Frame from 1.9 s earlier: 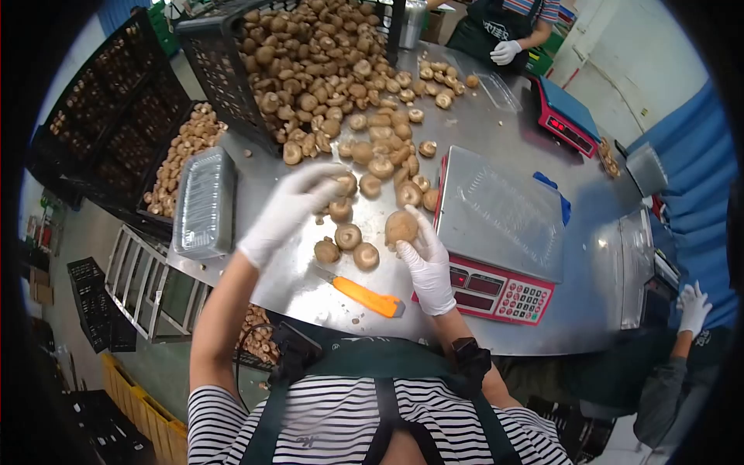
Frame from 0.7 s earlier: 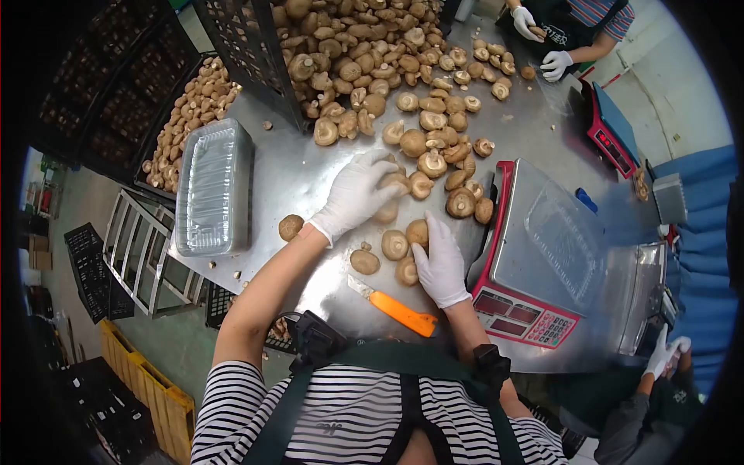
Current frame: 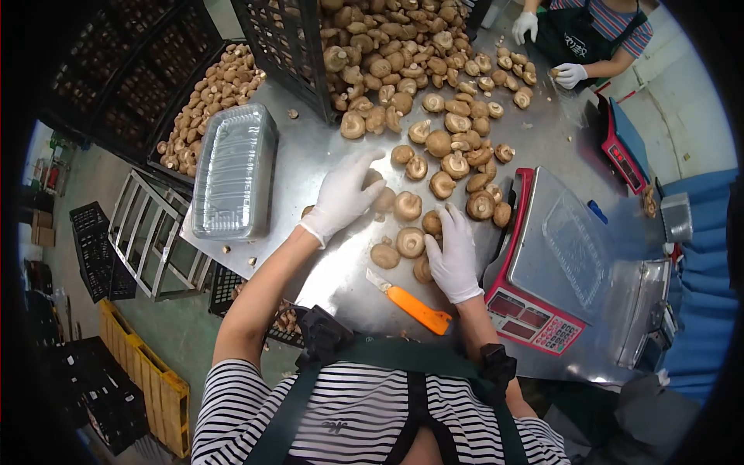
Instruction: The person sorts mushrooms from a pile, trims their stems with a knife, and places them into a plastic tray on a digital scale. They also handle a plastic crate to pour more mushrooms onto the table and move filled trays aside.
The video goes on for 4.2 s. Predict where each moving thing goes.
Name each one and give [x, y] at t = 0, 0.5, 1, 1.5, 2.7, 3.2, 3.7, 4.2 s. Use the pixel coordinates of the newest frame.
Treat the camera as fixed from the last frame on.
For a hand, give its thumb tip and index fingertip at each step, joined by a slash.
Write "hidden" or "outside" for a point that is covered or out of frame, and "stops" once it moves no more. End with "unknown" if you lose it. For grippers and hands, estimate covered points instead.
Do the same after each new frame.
left hand: [380, 185]/[380, 156] [409, 165]/[411, 152] [429, 170]/[426, 160] [258, 309]/[245, 304] [395, 172]/[392, 142] [405, 158]/[405, 141] [422, 140]/[423, 127] [418, 133]/[413, 126]
right hand: [428, 239]/[441, 206] [438, 212]/[452, 180] [444, 216]/[457, 189] [423, 186]/[436, 153] [441, 212]/[457, 197] [430, 178]/[456, 151] [439, 191]/[444, 179] [465, 168]/[461, 155]

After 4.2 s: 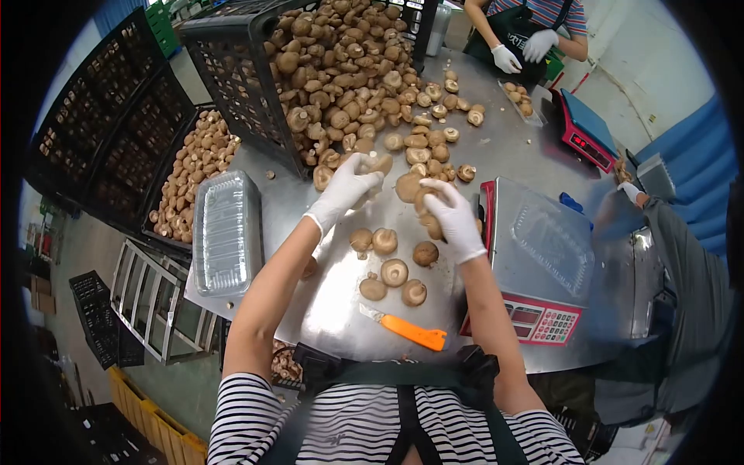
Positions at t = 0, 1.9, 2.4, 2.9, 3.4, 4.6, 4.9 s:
large tan mushroom: [378, 165] hidden [523, 219] stops
round brown mushroom: [428, 203] hidden [550, 243] stops
left hand: [380, 174]/[375, 168] [550, 251]/[555, 229] [520, 232]/[527, 201] [521, 241]/[537, 202] [438, 179]/[429, 156] [413, 206]/[427, 209] [415, 214]/[426, 214]
right hand: [425, 196]/[420, 185] [558, 219]/[560, 199] [571, 240]/[573, 219] [569, 236]/[575, 216] [580, 243]/[592, 223] [444, 236]/[448, 225] [443, 239]/[441, 238]

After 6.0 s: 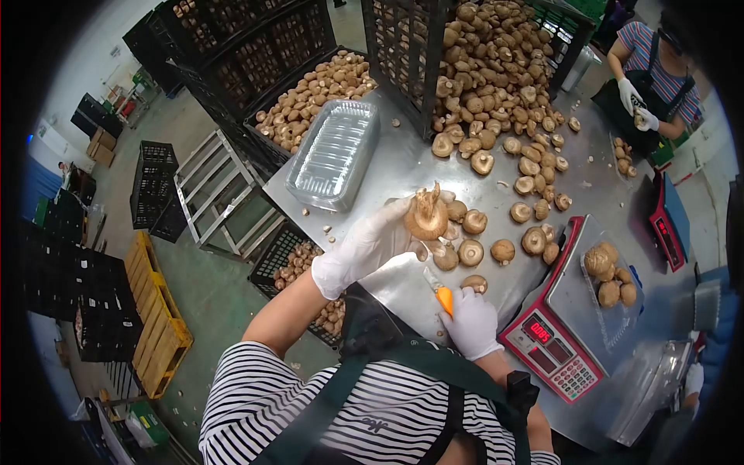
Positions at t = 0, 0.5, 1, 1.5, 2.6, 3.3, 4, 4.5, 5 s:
orange utility knife: [445, 299] [502, 298] [484, 292] [480, 294] [482, 293] [449, 305] [464, 315] stops
mushroom with ragged stem: [427, 216] [445, 254] [459, 270] [458, 269] [458, 262] [430, 235] hidden hidden hidden
brown mushroom: [471, 252] [471, 252] [471, 252] [471, 252] [471, 252] [471, 252] [473, 245] [520, 250] hidden
left hand: [409, 192]/[447, 199] [426, 232]/[455, 237] [449, 241]/[469, 257] [452, 253]/[464, 256] [465, 279]/[459, 237] [430, 248]/[435, 212] [337, 253]/[335, 237] [438, 249]/[444, 223] [455, 217]/[459, 192]
right hand: [439, 313]/[455, 301] [488, 300]/[496, 284] [477, 296]/[487, 278] [472, 299]/[481, 282] [475, 297]/[486, 282] [444, 311]/[456, 304] [467, 259]/[475, 239] [522, 234]/[516, 232] [501, 245]/[513, 229]

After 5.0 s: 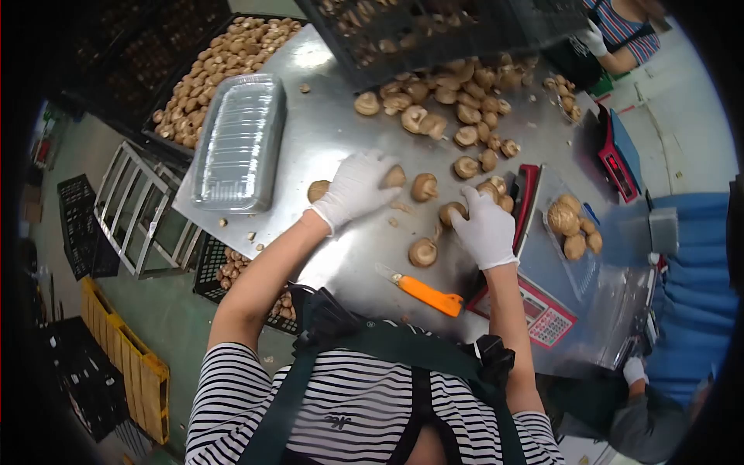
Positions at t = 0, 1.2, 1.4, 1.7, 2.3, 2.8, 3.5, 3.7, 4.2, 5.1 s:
brown mushroom: hidden hidden [537, 255] [612, 263] [590, 265] stops
brown mushroom: hidden hidden hidden hidden hidden hidden [470, 90] [474, 104] [506, 145] [599, 275]
left hand: [394, 189]/[393, 159] [428, 163]/[436, 139] [438, 168]/[445, 151] [460, 176]/[466, 167] [477, 170]/[483, 161] [350, 139]/[334, 112] [409, 94]/[408, 76] [403, 90]/[401, 80] [451, 129]/[454, 109] [579, 232]/[593, 203]
right hand: [452, 212]/[463, 193] [449, 242]/[463, 208] [509, 249]/[519, 215] [611, 249]/[615, 229] [588, 267]/[600, 250] [569, 218]/[576, 195] [454, 91]/[463, 79] [484, 87]/[474, 89] [488, 155]/[504, 119] [595, 269]/[609, 268]

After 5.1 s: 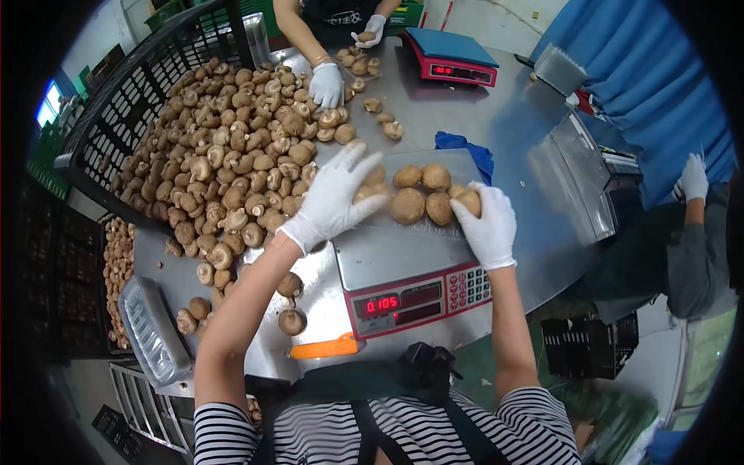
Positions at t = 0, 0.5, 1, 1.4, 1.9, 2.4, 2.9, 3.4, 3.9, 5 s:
round tan mushroom: hidden hidden hidden hidden [289, 242] [258, 239] [402, 206] [389, 211] [382, 211] [380, 212]
left hand: [383, 199]/[377, 155] [384, 201]/[373, 163] [401, 184]/[390, 168] [404, 184]/[389, 172] [233, 198]/[230, 192] [206, 265]/[212, 247] [261, 262]/[256, 230] [362, 207]/[361, 172] [359, 205]/[357, 168] [275, 227]/[272, 212]
right hand: [455, 203]/[476, 183] [456, 199]/[470, 172] [438, 185]/[436, 163] [435, 188]/[427, 165] [444, 173]/[436, 155] [237, 269]/[218, 245] [386, 233]/[385, 189] [386, 232]/[377, 193] [388, 225]/[383, 191] [475, 213]/[470, 198]

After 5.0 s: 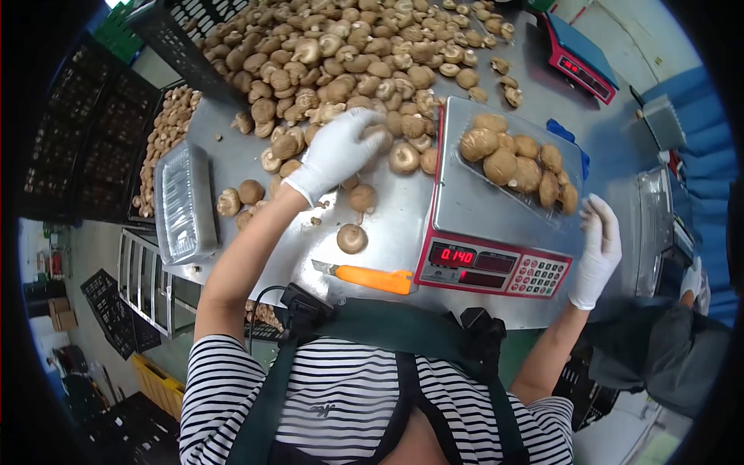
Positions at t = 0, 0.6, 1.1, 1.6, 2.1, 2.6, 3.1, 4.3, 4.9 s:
large dark brown mushroom: hidden hidden [384, 154] [461, 186] [468, 197] [489, 200] [336, 202] [280, 240] [226, 292]
textured brown mushroom: hidden hidden [337, 136] [371, 158] [352, 154] [352, 154] [352, 154] [312, 202] [310, 214]
left hand: [383, 135]/[383, 119] [309, 150]/[304, 125] [323, 151]/[316, 119] [396, 170]/[397, 136] [470, 195]/[474, 183] [488, 196]/[491, 187] [326, 202]/[338, 177] [259, 206]/[292, 194] [224, 293]/[236, 274]
right hand: [586, 211]/[586, 195] [397, 159]/[398, 154] [395, 161]/[378, 132] [451, 211]/[464, 154] [465, 223]/[486, 180] [485, 222]/[504, 191] [412, 203]/[410, 160] [300, 245]/[282, 191] [281, 244]/[268, 216]

